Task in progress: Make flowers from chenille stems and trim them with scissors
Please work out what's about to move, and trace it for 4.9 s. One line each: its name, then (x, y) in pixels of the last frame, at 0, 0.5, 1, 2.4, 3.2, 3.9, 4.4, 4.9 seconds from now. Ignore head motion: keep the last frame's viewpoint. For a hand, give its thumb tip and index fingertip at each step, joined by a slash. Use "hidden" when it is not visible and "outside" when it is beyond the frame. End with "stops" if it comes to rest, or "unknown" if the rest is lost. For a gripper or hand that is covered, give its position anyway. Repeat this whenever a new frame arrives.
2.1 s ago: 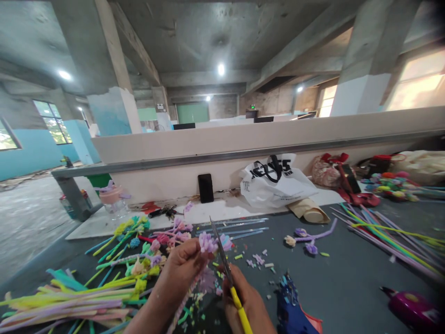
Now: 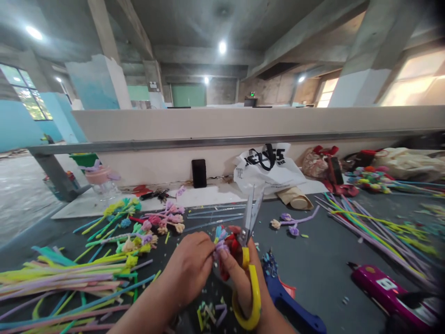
purple and blue chenille flower sprig: (218, 249) (214, 259) (198, 252) (208, 257) (209, 259) (206, 257) (212, 252) (202, 234)
scissors with yellow and red handles: (245, 249) (240, 245) (239, 242) (244, 244) (244, 245) (241, 250) (248, 246) (250, 242)
left hand: (211, 254)/(216, 260) (212, 258)/(211, 266) (200, 239)/(206, 237) (215, 251)/(213, 259) (201, 242)/(205, 234) unknown
right hand: (224, 249)/(232, 231) (220, 248)/(228, 231) (223, 242)/(229, 226) (225, 244)/(238, 227) (226, 240)/(237, 229) (226, 240)/(234, 230) (230, 237)/(240, 230) (236, 233)/(244, 227)

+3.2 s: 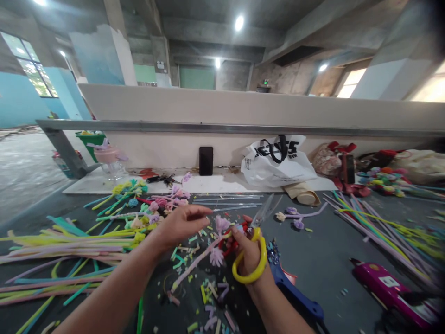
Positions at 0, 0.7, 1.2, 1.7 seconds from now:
purple and blue chenille flower sprig: (216, 243) (212, 241) (220, 237) (210, 220)
right hand: (235, 227)/(245, 218) (234, 227)/(241, 219) (238, 225)/(248, 220) (245, 221)/(252, 217)

